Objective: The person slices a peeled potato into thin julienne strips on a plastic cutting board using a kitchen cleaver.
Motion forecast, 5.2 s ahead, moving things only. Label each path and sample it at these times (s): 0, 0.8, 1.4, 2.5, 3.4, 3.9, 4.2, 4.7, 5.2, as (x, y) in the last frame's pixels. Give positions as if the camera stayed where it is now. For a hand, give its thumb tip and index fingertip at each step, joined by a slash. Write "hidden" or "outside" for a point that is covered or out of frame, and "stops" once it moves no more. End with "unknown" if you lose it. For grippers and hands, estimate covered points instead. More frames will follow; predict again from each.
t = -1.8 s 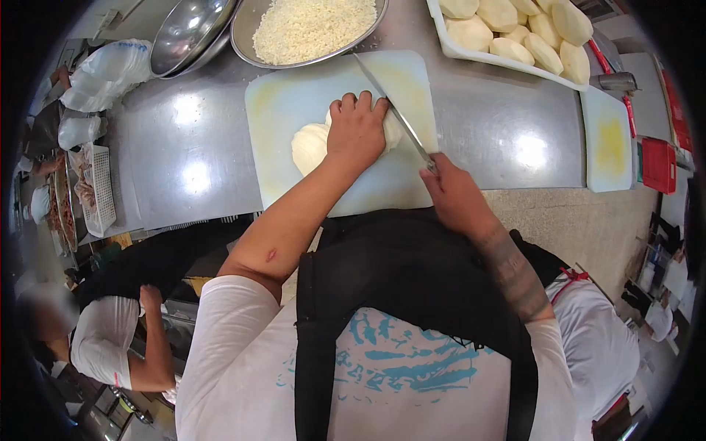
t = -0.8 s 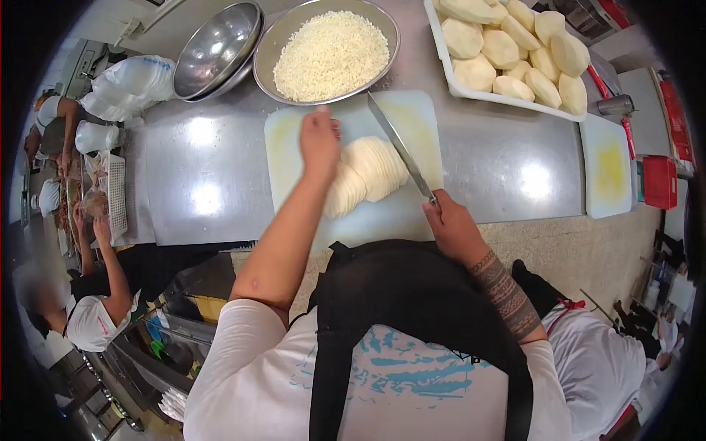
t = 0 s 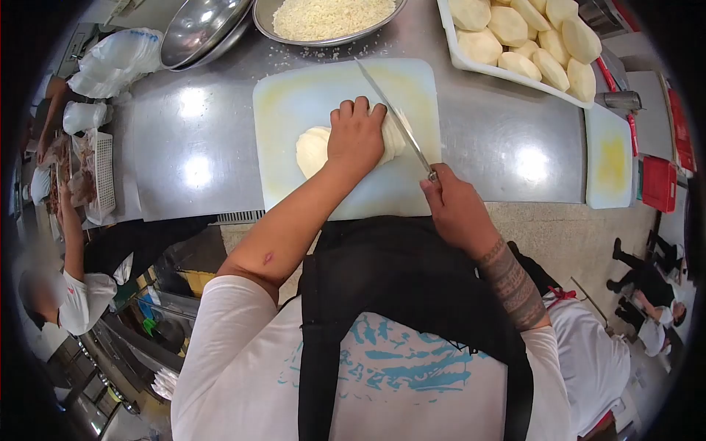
kitchen cleaver: (398, 121) (386, 116) (381, 118) (375, 117) (369, 114) (367, 118) (368, 118) (363, 120) (360, 122)
left hand: (373, 125)/(379, 113) (372, 123)/(371, 111) (372, 122)/(369, 112) (359, 128)/(363, 114) (359, 127)/(358, 115) (356, 127)/(356, 115) (349, 132)/(352, 121) stops
right hand: (425, 182)/(431, 173) (411, 174)/(420, 168) (407, 172)/(416, 170) (402, 171)/(412, 167) (398, 166)/(409, 166) (394, 168)/(406, 167) (397, 166)/(407, 166) (392, 174)/(404, 171) (391, 175)/(403, 172)

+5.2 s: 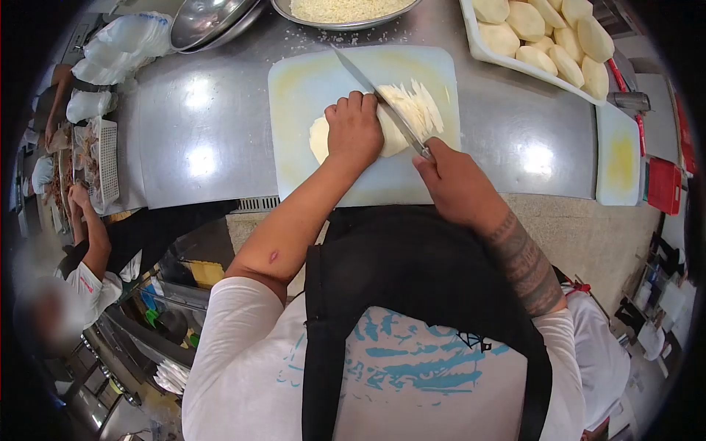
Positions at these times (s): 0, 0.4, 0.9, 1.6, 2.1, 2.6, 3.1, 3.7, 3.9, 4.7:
kitchen cleaver: (386, 105) (381, 109) (376, 102) (383, 118) (383, 107) (374, 108) (373, 109) (369, 114) (368, 113) (362, 117)
left hand: (370, 115)/(371, 104) (370, 115)/(369, 107) (402, 139)/(405, 131) (385, 108)/(388, 104) (360, 115)/(358, 110) (365, 123)/(366, 111) (365, 122)/(364, 111) (364, 121)/(360, 111) (363, 119)/(358, 112) (352, 120)/(350, 111)
right hand: (417, 159)/(428, 157) (409, 159)/(421, 159) (406, 160)/(420, 161) (407, 162)/(421, 162) (414, 157)/(425, 156) (407, 159)/(421, 155) (406, 161)/(417, 155) (403, 164)/(418, 163) (403, 165)/(416, 162) (397, 168)/(411, 165)

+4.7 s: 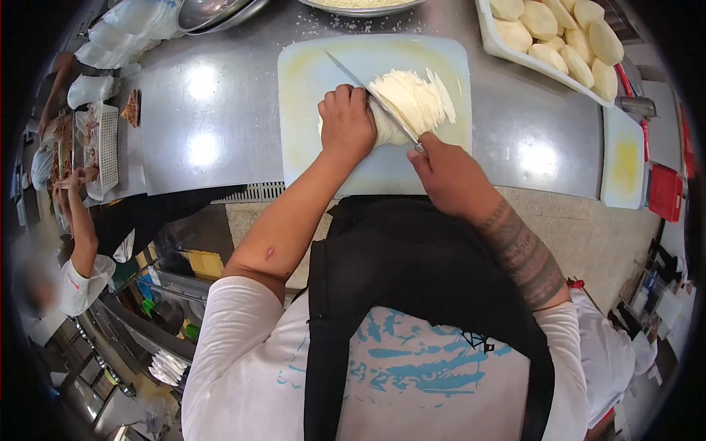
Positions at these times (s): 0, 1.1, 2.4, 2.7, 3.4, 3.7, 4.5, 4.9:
kitchen cleaver: (377, 101) (369, 106) (362, 109) (360, 110) (351, 114) (353, 113) (344, 114) (337, 116)
left hand: (364, 106)/(363, 97) (357, 110)/(357, 100) (348, 113)/(348, 104) (349, 114)/(348, 106) (348, 115)/(345, 105) (340, 118)/(338, 109) stops
right hand: (411, 154)/(425, 153) (407, 164)/(421, 162) (394, 161)/(409, 159) (392, 161)/(408, 161) (384, 168)/(400, 168) (385, 165)/(401, 165) (375, 168)/(390, 166) (369, 174)/(386, 172)

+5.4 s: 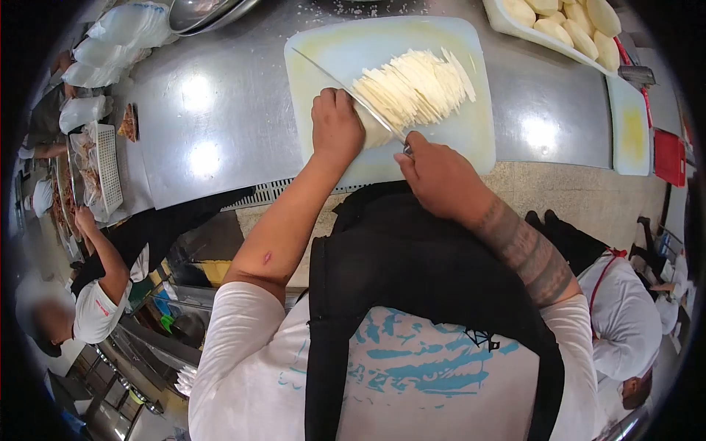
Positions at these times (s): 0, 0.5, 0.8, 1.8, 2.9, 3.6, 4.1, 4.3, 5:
kitchen cleaver: (357, 99) (352, 99) (358, 101) (360, 104) (353, 112) (350, 121) (346, 123) (344, 125) (341, 110)
left hand: (349, 108)/(349, 98) (350, 107)/(349, 96) (349, 107)/(349, 98) (352, 132)/(345, 104) (355, 132)/(343, 111) (348, 135)/(342, 127) (347, 135)/(341, 124) (348, 136)/(342, 128) (344, 135)/(343, 131)
right hand: (401, 158)/(415, 154) (396, 158)/(411, 156) (399, 157)/(415, 155) (404, 155)/(418, 155) (396, 159)/(412, 156) (392, 162)/(408, 159) (388, 164)/(406, 161) (387, 167)/(404, 166) (381, 154)/(400, 158)

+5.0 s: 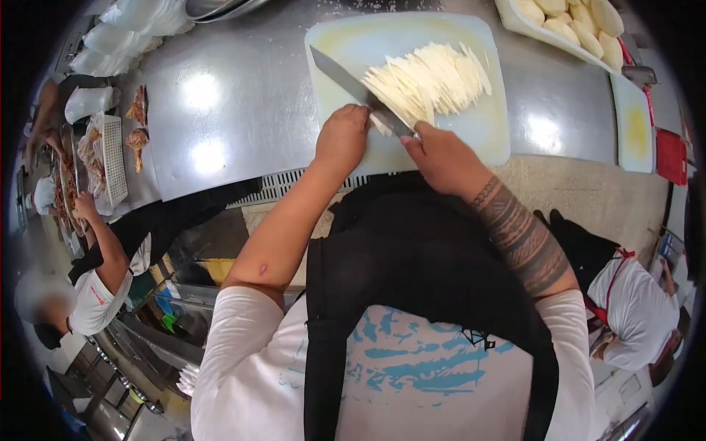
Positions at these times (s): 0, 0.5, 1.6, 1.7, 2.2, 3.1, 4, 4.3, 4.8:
kitchen cleaver: (366, 96) (370, 97) (363, 99) (365, 98) (359, 99) (435, 60) (456, 60) (452, 66) (437, 82)
pile of sliced potato: (426, 84) (426, 84) (426, 84) (426, 84) (426, 84) (426, 96) (451, 87) (457, 88) (471, 91)
left hand: (366, 123)/(365, 119) (365, 121)/(365, 119) (360, 124)/(360, 121) (361, 123)/(362, 117) (361, 120)/(362, 115) (392, 89)/(401, 80) (401, 82)/(412, 73) (410, 83)/(423, 79) (405, 74)/(395, 63)
right hand: (406, 140)/(423, 145) (398, 146)/(414, 154) (397, 147)/(416, 154) (397, 149)/(417, 156) (394, 150)/(410, 154) (471, 130)/(483, 127) (486, 123)/(495, 120) (482, 129)/(490, 125) (470, 141)/(482, 136)

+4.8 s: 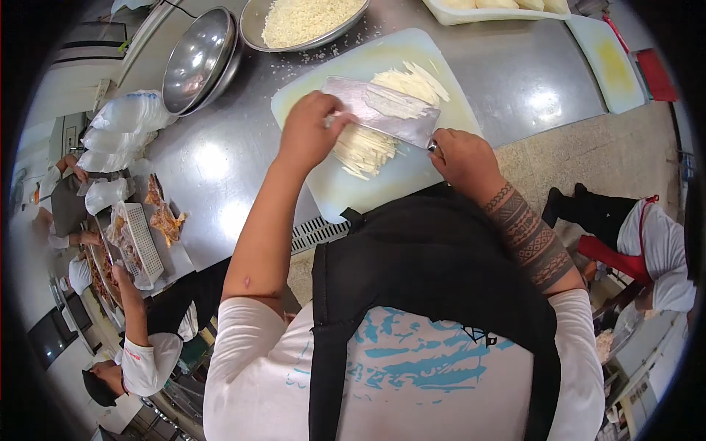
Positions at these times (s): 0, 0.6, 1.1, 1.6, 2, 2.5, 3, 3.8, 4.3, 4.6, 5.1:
kitchen cleaver: (384, 112) (379, 118) (347, 155) (344, 170) (364, 147) (396, 130) (417, 122) (405, 86) (376, 104) (396, 90) (404, 145)
pile of sliced potato: (382, 128) (382, 128) (399, 113) (394, 118) (390, 110) (395, 87) (390, 76) (389, 101) (380, 111) stops
left hand: (351, 118)/(339, 112) (364, 125)/(346, 112) (399, 104)/(382, 92) (453, 89)/(437, 79) (423, 87)/(407, 87) (383, 50)/(375, 73) (348, 42)/(347, 66) (392, 130)/(345, 77) (380, 148)/(330, 93) (366, 130)/(321, 97) (373, 90)/(363, 74)
right hand: (433, 155)/(443, 147) (420, 154)/(422, 151) (381, 188)/(391, 177) (379, 193)/(380, 186) (401, 176)/(407, 172) (448, 123)/(456, 120) (477, 97)/(480, 93) (447, 139)/(440, 117) (425, 158)/(419, 134) (459, 143)/(449, 119) (447, 118)/(454, 104)

